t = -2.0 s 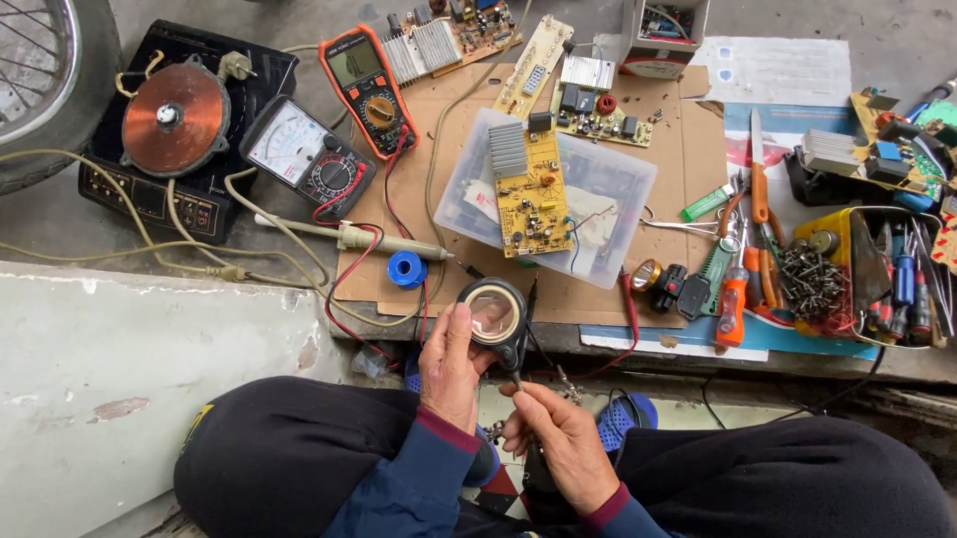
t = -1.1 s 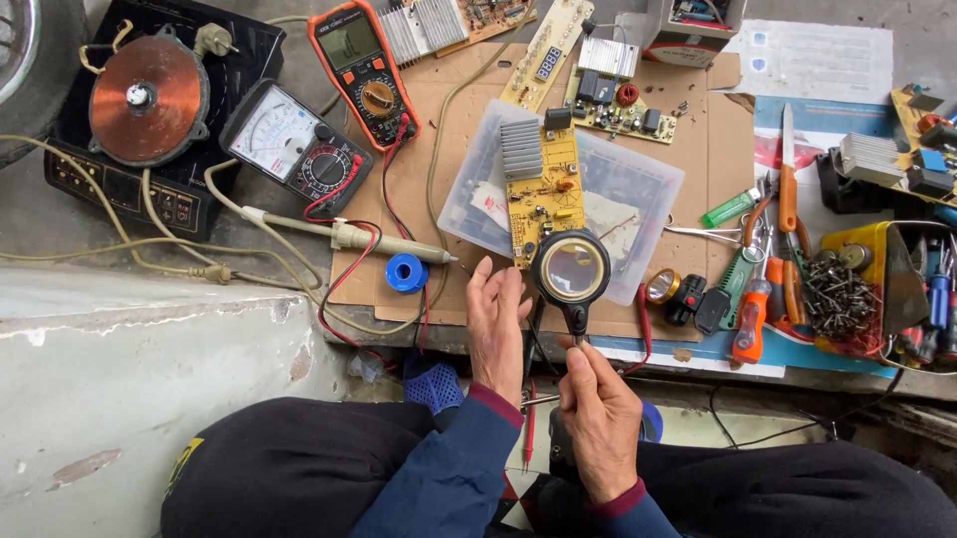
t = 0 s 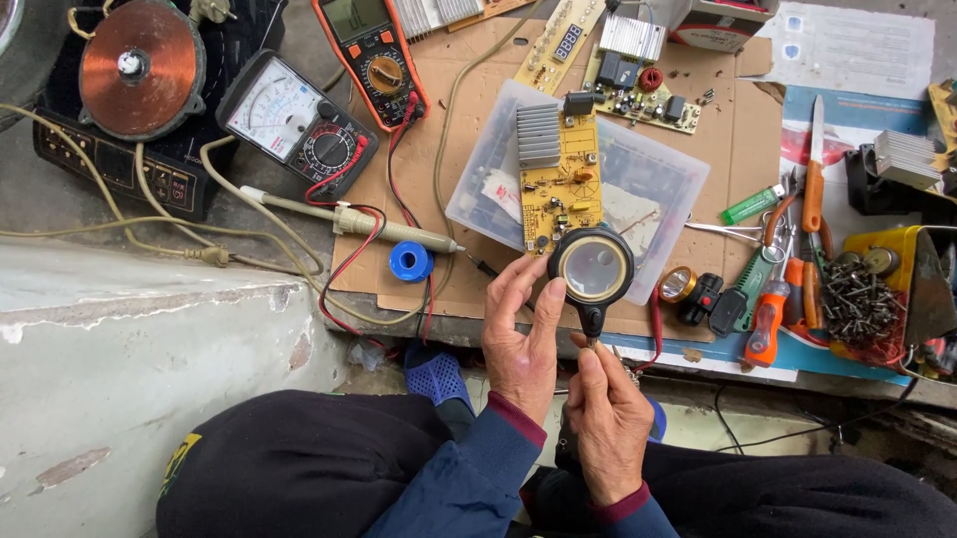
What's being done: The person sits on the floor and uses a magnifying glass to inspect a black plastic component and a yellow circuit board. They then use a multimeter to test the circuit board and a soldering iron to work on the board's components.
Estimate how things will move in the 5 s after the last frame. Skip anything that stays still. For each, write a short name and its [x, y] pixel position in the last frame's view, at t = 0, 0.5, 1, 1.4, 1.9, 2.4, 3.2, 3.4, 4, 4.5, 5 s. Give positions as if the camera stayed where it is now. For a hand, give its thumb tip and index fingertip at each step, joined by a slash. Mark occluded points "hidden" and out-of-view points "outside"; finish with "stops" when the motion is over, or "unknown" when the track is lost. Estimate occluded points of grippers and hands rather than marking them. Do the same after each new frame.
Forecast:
left hand: [562, 291]/[550, 264] [562, 292]/[549, 264] [560, 293]/[549, 264] [553, 294]/[544, 262] [550, 293]/[542, 262] [542, 293]/[538, 264] stops

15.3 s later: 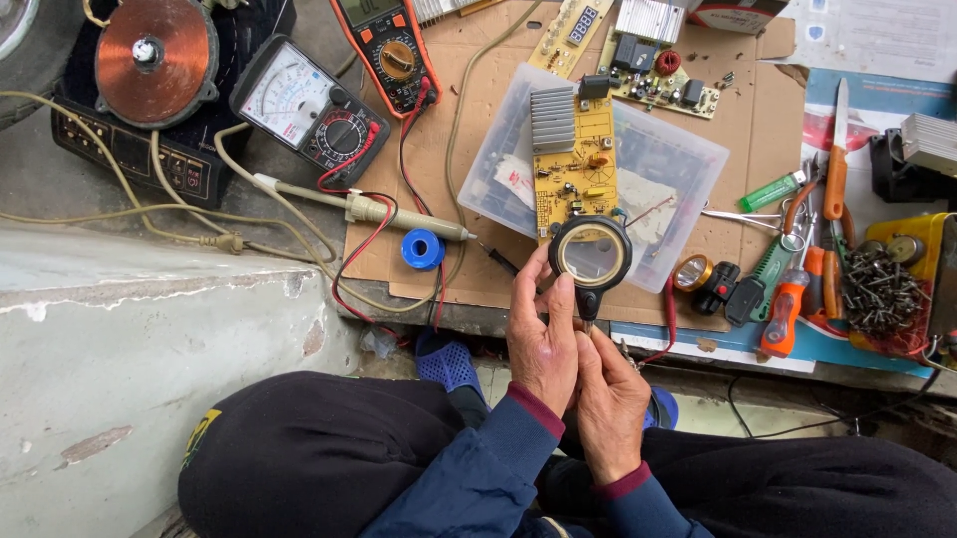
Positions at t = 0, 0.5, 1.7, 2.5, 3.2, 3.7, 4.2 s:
black magnifying glass on a stand: [589, 260] [590, 261] [591, 261] [589, 261] [594, 263] outside outside
left hand: [567, 285]/[554, 252] [571, 286]/[556, 251] [571, 286]/[556, 248] [567, 287]/[554, 251] [570, 287]/[554, 250] [583, 290]/[576, 254] [582, 284]/[572, 253]
right hand: [582, 347]/[579, 322] [583, 347]/[579, 323] [580, 349]/[580, 323] [579, 351]/[581, 327] [581, 350]/[581, 324] outside [882, 92]/[862, 103]

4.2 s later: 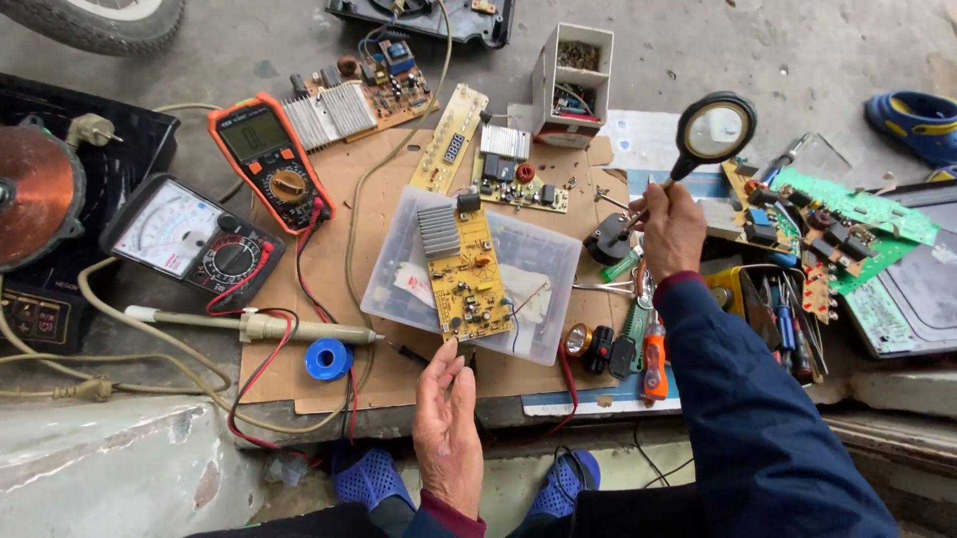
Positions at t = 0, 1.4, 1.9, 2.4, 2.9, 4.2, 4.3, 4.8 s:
black magnifying glass on a stand: [703, 146] [658, 191] stops
black multimeter probe: [411, 356] [384, 367] outside [307, 516] [439, 371] [445, 354] stops
red multimeter probe: [567, 371] [544, 360] [614, 468] [590, 469] [500, 377] [471, 357] stops
left hand: [467, 379]/[455, 349] [404, 379]/[399, 383] outside outside/[305, 470] [445, 382]/[448, 366] [448, 361]/[449, 350] stops
right hand: [654, 188]/[645, 195] [547, 377]/[558, 369] [614, 509]/[613, 478] [581, 501]/[572, 438] [499, 381]/[490, 370] [475, 369]/[471, 329] stops

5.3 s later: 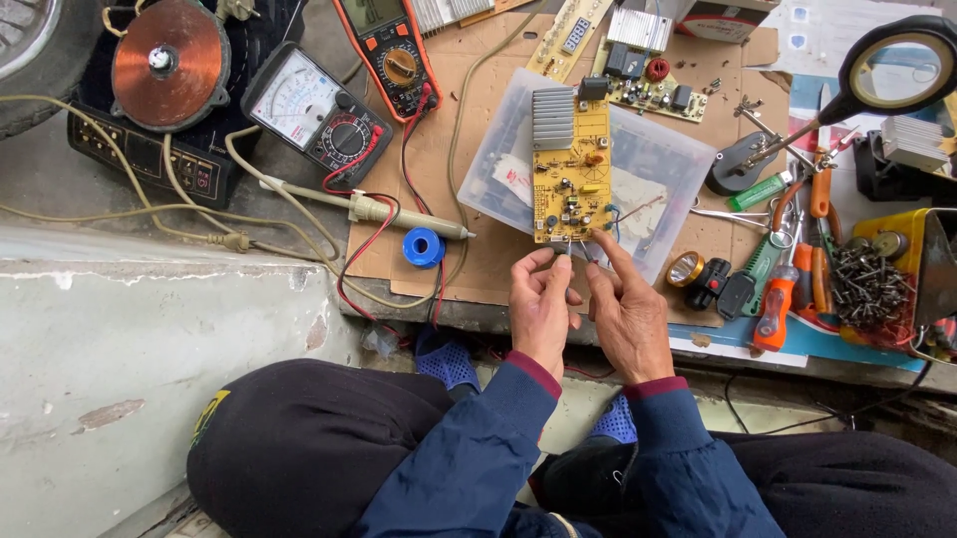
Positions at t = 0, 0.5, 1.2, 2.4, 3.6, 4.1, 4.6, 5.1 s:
red multimeter probe: [591, 260] [590, 261] [590, 260] [594, 280] stops
left hand: [564, 257]/[551, 254] [562, 259]/[529, 236] [560, 260]/[532, 237] [568, 277]/[541, 250] stops
right hand: [593, 273]/[594, 236] [595, 273]/[594, 237] [593, 271]/[594, 236] [592, 291]/[603, 249] stops

